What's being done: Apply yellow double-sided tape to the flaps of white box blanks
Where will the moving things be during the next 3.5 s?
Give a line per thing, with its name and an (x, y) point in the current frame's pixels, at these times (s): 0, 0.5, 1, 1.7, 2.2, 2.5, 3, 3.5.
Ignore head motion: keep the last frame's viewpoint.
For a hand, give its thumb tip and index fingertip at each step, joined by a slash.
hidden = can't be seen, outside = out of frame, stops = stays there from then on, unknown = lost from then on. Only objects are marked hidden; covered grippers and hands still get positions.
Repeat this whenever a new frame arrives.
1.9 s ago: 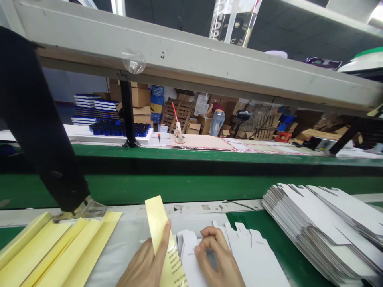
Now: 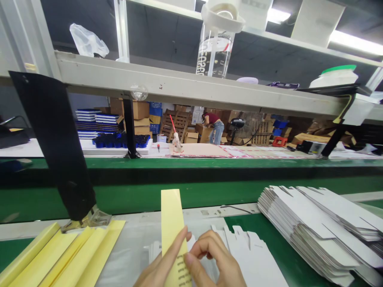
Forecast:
yellow sticker backing strip: (166, 240) (169, 243) (168, 247) stops

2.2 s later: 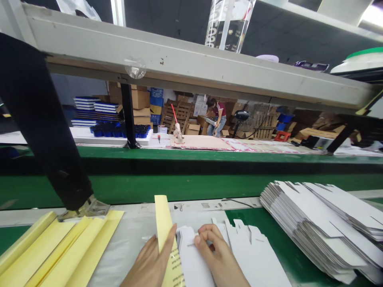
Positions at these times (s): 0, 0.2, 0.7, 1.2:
right hand: (197, 232)/(198, 249) (197, 233)/(197, 249) (197, 234)/(198, 248) (193, 238)/(198, 236)

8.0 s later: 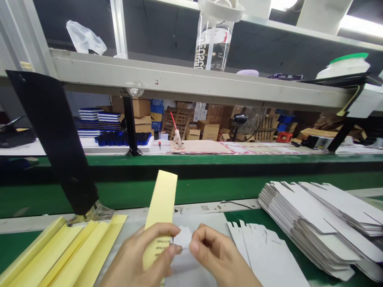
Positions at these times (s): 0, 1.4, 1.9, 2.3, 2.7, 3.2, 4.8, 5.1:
yellow sticker backing strip: (160, 223) (169, 230) (170, 230) (170, 231) (170, 231) (168, 229) (170, 231) (158, 231)
left hand: (176, 238)/(178, 235) (159, 283)/(170, 241) (160, 286)/(170, 239) outside/(170, 241) (159, 286)/(172, 243) (157, 286)/(170, 238) unknown
right hand: (194, 237)/(196, 252) (187, 232)/(187, 244) (188, 235)/(188, 244) (189, 234)/(188, 242) (190, 231)/(193, 220) (190, 235)/(193, 221) (186, 244)/(190, 255) (195, 223)/(201, 238)

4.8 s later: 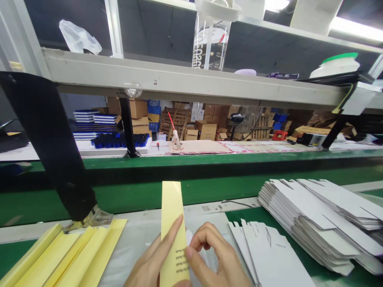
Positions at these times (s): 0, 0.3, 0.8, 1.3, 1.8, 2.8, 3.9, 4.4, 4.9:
yellow sticker backing strip: (174, 234) (160, 234) (170, 248) (170, 249) (171, 249) (156, 231) (162, 240) (165, 244) (166, 244)
white box blank: (194, 257) (194, 257) (194, 257) (194, 257) (194, 257) (262, 252) (266, 251) stops
right hand: (190, 248)/(195, 259) (198, 225)/(205, 239) (193, 237)/(201, 251) (192, 238)/(201, 252) (192, 237)/(197, 236) (271, 225)/(271, 219) (192, 225)/(197, 237) (191, 235)/(197, 248) (192, 238)/(197, 250)

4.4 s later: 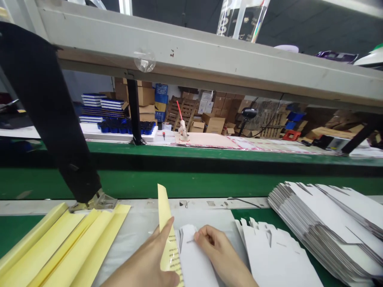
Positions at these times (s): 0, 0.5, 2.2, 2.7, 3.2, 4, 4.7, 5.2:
yellow sticker backing strip: (168, 236) (169, 236) (168, 219) (174, 222) (180, 225) (172, 230) stops
white box blank: (197, 258) (197, 258) (260, 248) (278, 251) stops
left hand: (169, 276)/(168, 219) (168, 276)/(170, 220) (180, 253)/(181, 214) unknown
right hand: (196, 231)/(202, 245) (198, 233)/(202, 246) (280, 233)/(273, 225) unknown

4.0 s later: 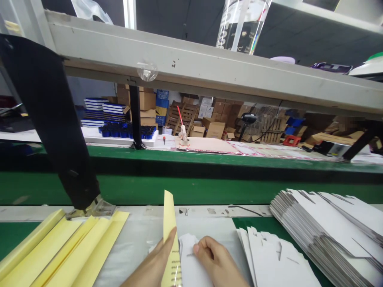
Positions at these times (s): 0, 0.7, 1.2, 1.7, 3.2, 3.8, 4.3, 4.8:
yellow sticker backing strip: (171, 239) (171, 240) (172, 239) (166, 231) (179, 237) (170, 241) stops
white box blank: (196, 263) (196, 263) (196, 263) (194, 261) (282, 269) stops
left hand: outside/(174, 229) outside/(174, 231) outside/(177, 231) (172, 268)/(170, 214) outside/(180, 228) outside/(171, 231) outside/(174, 234) outside/(175, 235)
right hand: (195, 242)/(203, 258) (196, 243)/(203, 258) (198, 239)/(200, 226) (190, 278)/(195, 239) (203, 251)/(206, 266) (196, 241)/(198, 257) stops

